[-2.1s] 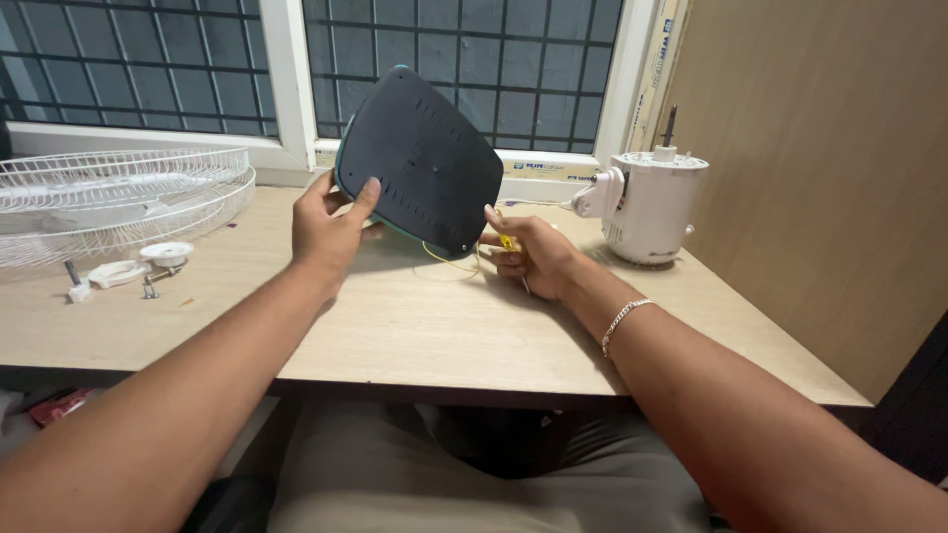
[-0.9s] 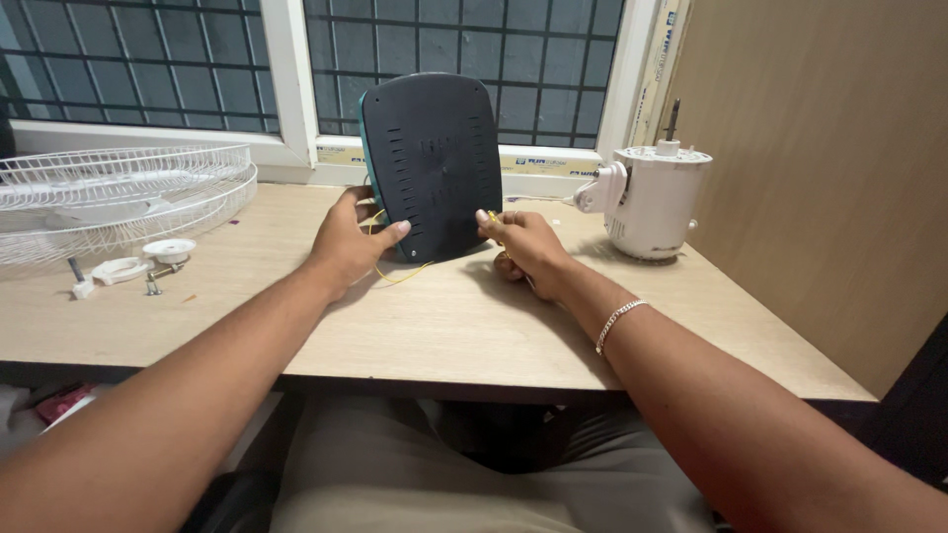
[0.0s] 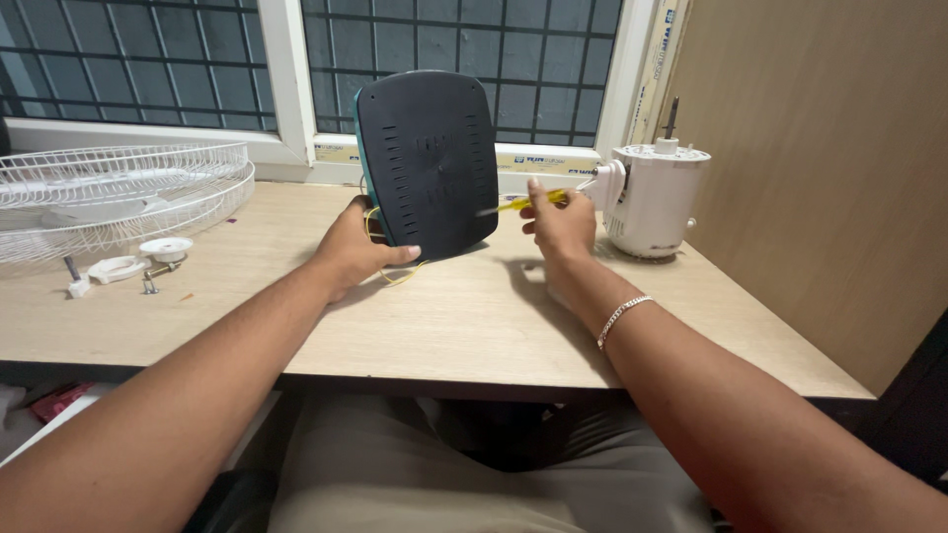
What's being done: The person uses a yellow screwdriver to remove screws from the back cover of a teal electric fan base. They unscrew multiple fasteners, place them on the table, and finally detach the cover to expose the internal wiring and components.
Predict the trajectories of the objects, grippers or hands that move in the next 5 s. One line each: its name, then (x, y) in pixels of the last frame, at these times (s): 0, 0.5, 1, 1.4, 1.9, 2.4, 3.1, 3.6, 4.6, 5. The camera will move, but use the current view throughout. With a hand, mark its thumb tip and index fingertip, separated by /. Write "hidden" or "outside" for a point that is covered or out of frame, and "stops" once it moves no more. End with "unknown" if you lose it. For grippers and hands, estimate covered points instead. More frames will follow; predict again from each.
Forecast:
teal fan base with black back cover: (427, 164) (413, 162) (413, 163) (415, 164) (407, 165) (398, 166) (400, 166) (397, 166) (426, 158) (430, 158)
yellow screwdriver: (530, 201) (536, 209) (537, 212) (533, 211) (529, 213) (530, 195) (524, 203) (528, 200) (453, 240) (451, 240)
left hand: (416, 254)/(385, 206) (390, 233)/(376, 206) (382, 231)/(369, 203) (382, 232)/(373, 204) (399, 215)/(376, 211) (394, 220)/(375, 212) (392, 223)/(368, 217) (398, 221)/(367, 221) (404, 260)/(391, 198) (409, 261)/(392, 203)
right hand: (532, 186)/(533, 205) (559, 193)/(544, 212) (563, 192)/(540, 215) (561, 193)/(532, 213) (554, 207)/(522, 215) (553, 174)/(534, 188) (550, 182)/(518, 200) (541, 178)/(535, 195) (444, 225)/(449, 235) (444, 223)/(448, 234)

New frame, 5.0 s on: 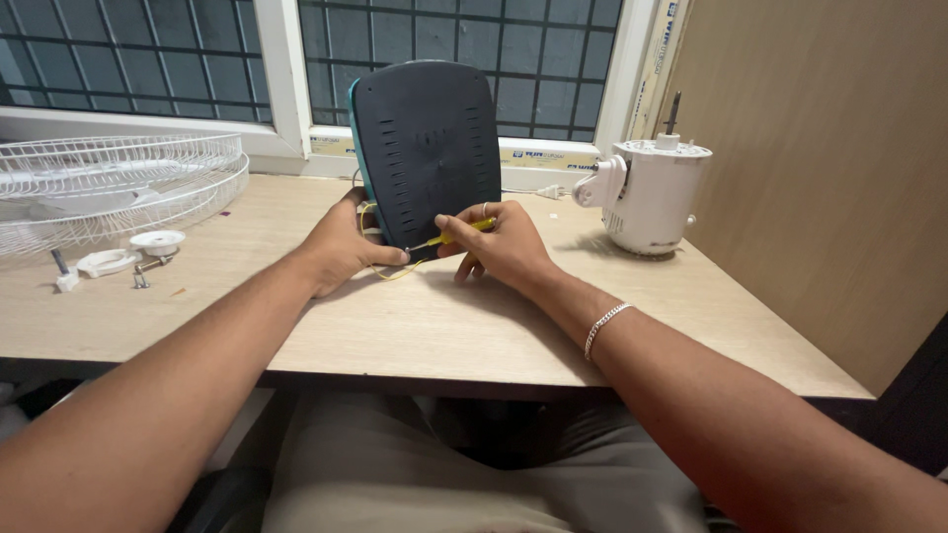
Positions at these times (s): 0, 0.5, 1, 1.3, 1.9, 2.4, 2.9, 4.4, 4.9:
right hand: (440, 220)/(444, 231) (445, 220)/(450, 233) (444, 219)/(449, 232) (440, 226)/(444, 232) (426, 246)/(429, 233) (425, 255)/(427, 247) (435, 258)/(425, 254) (423, 248)/(448, 248) (426, 254)/(435, 243)

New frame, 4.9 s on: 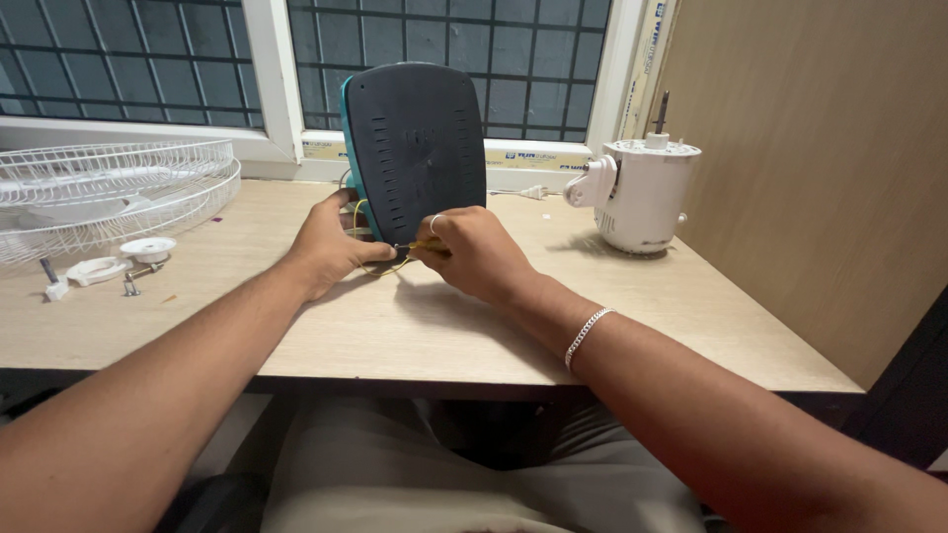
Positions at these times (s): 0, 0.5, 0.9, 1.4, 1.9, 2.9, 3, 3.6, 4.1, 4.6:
teal fan base with black back cover: (415, 154) (413, 153) (412, 151) (412, 151) (415, 151) (456, 173) (463, 172) (476, 174) stops
yellow screwdriver: (430, 246) (424, 246) (431, 240) (429, 240) (430, 240) (491, 274) (495, 278) (502, 279) (504, 285) (485, 291)
small silver screw: (396, 246) (394, 247) (391, 242) (391, 242) (394, 243) (430, 273) (431, 272) (434, 267) (436, 276) (427, 276)
left hand: (392, 255)/(372, 198) (391, 255)/(371, 198) (390, 251)/(373, 203) (389, 252)/(373, 205) (392, 253)/(371, 204) (423, 279)/(406, 218) (429, 278)/(412, 216) (431, 274)/(427, 240) (432, 236)/(432, 246) (423, 233)/(426, 251)
right hand: (415, 255)/(423, 245) (414, 256)/(422, 248) (412, 236)/(435, 246) (411, 248)/(435, 241) (410, 249)/(427, 238) (462, 279)/(485, 263) (468, 282)/(492, 273) (486, 289)/(494, 275) (486, 272)/(508, 299) (478, 301)/(485, 295)

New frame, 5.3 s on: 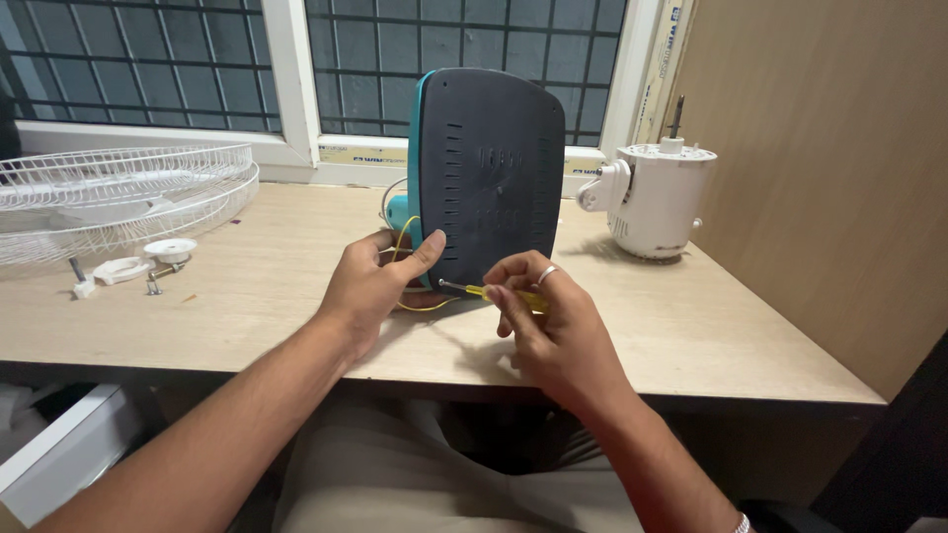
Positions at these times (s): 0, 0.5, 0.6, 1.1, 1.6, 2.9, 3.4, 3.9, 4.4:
yellow screwdriver: (493, 295) (505, 292) (505, 289) (506, 279) (503, 284) (499, 280) stops
right hand: (488, 293)/(489, 290) (490, 298)/(508, 252) (492, 300)/(507, 282) (517, 275)/(522, 274) (515, 297)/(515, 266) (508, 291)/(518, 251) (514, 294)/(519, 253) (520, 292)/(542, 249) (523, 290)/(528, 246)

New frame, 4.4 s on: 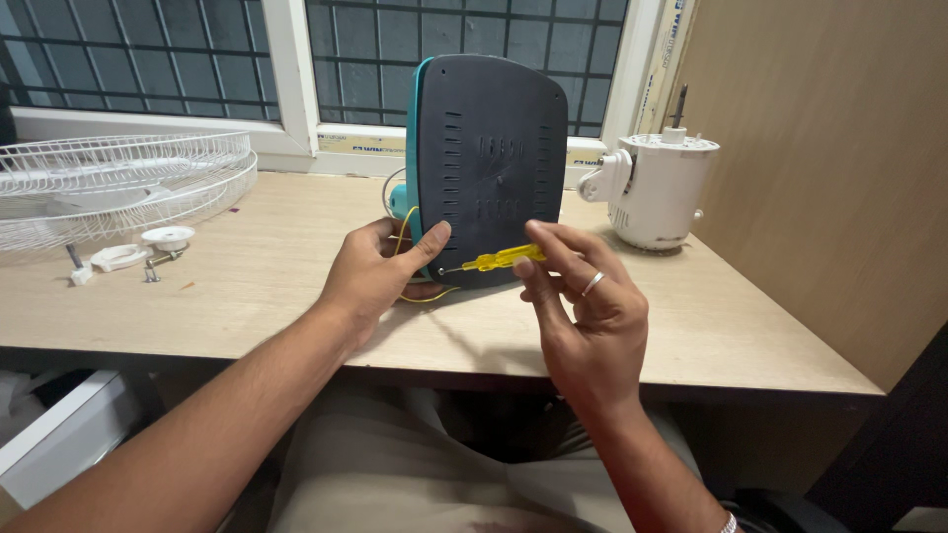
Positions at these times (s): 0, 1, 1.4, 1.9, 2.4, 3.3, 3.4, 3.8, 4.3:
small silver screw: (441, 271) (441, 270) (440, 270) (447, 257) (461, 262) stops
left hand: (444, 225)/(436, 241) (442, 225)/(434, 242) (443, 223)/(437, 239) (442, 272)/(419, 191) (466, 273)/(460, 259) (469, 276)/(457, 267) (468, 277)/(458, 267) (468, 275)/(456, 268) (457, 272)/(459, 261)
right hand: (522, 273)/(528, 229) (516, 279)/(543, 222) (509, 277)/(519, 229) (533, 267)/(537, 233) (530, 261)/(536, 235) (520, 266)/(533, 229) (527, 265)/(546, 220) (515, 267)/(526, 243) (531, 266)/(549, 214)

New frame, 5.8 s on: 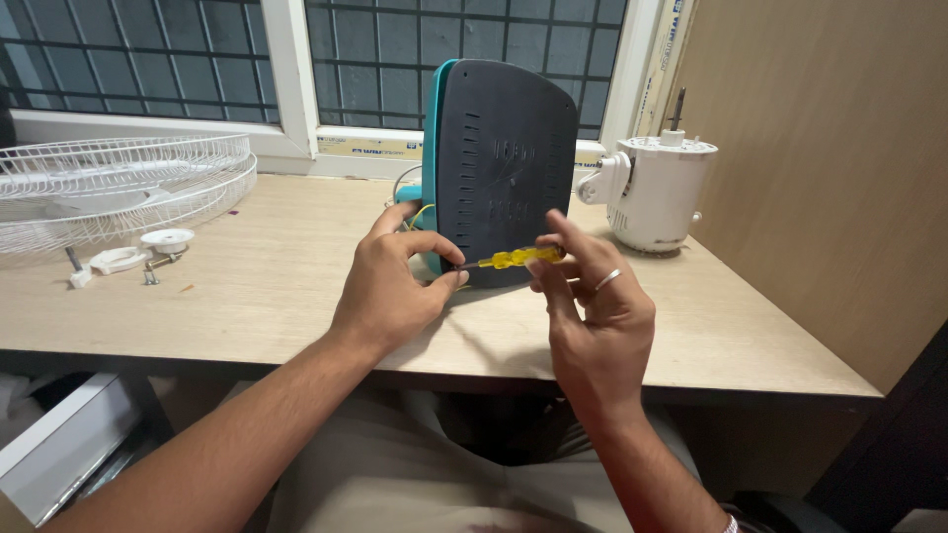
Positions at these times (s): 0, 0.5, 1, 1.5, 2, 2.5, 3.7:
yellow screwdriver: (511, 259) (509, 263) (512, 257) (511, 260) (511, 262) (510, 262) (549, 265)
right hand: (535, 272)/(551, 219) (529, 274)/(541, 227) (533, 268)/(543, 224) (541, 275)/(543, 226) (536, 275)/(539, 228) (536, 278)/(539, 227) (594, 233)/(573, 246)

